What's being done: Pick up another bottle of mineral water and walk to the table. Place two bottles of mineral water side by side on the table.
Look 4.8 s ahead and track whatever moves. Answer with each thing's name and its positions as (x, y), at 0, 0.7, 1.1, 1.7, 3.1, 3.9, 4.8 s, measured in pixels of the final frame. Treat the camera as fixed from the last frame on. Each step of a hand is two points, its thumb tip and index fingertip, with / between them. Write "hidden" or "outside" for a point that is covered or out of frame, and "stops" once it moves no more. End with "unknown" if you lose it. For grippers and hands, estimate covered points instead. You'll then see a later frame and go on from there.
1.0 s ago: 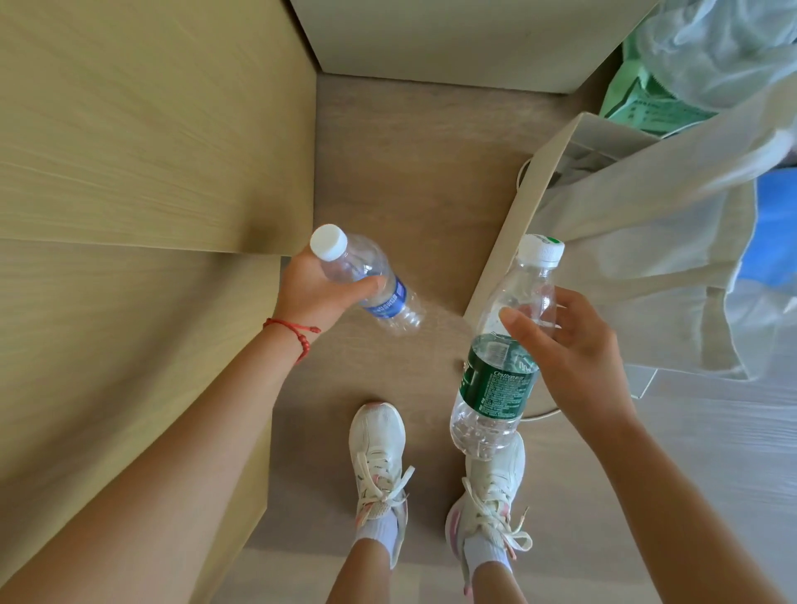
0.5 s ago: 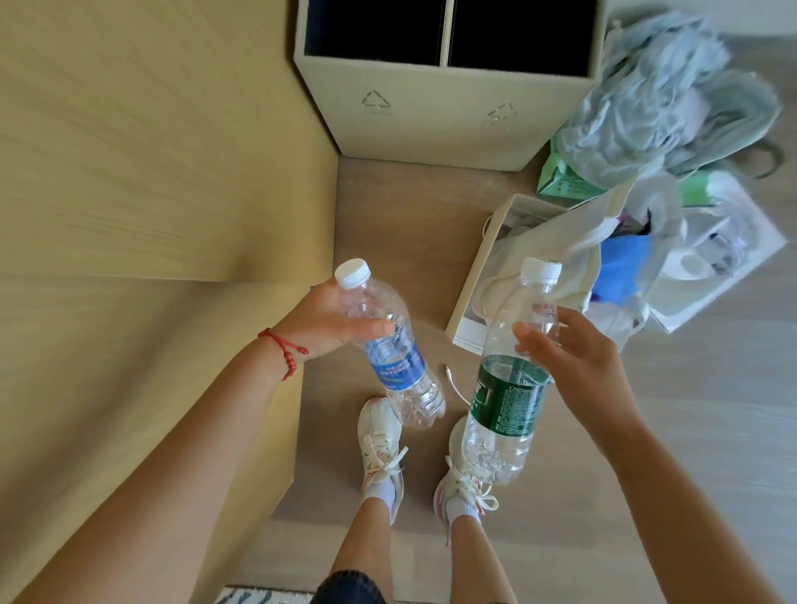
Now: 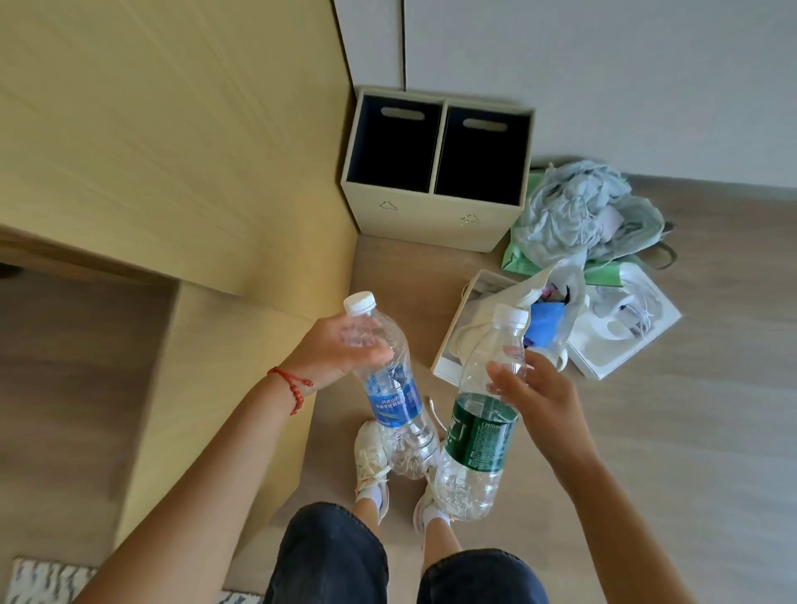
clear water bottle with blue label: (391, 389) outside outside outside outside outside hidden
clear water bottle with green label: (483, 417) outside outside outside outside outside hidden
left hand: (391, 353)/(392, 333) outside/(304, 558) outside outside outside unknown
right hand: (490, 364)/(492, 352) (549, 588)/(548, 573) outside outside outside outside unknown

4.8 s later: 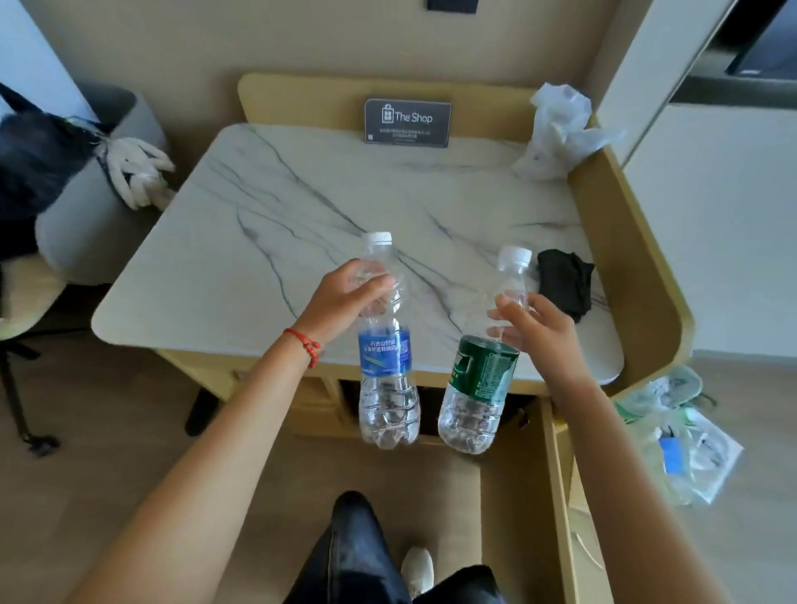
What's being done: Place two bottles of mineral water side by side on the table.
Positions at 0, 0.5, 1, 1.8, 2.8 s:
clear water bottle with blue label: (385, 344) (431, 161) (505, 113) (524, 134) (527, 141)
clear water bottle with green label: (486, 355) (519, 183) (574, 147) (572, 139) (574, 147)
left hand: (386, 280)/(386, 274) (447, 109)/(445, 105) (528, 100)/(519, 77) (539, 133)/(536, 105) (531, 163)/(525, 135)
right hand: (496, 297)/(496, 296) (542, 132)/(541, 141) (580, 125)/(603, 116) (567, 133)/(597, 111) (549, 156)/(597, 126)

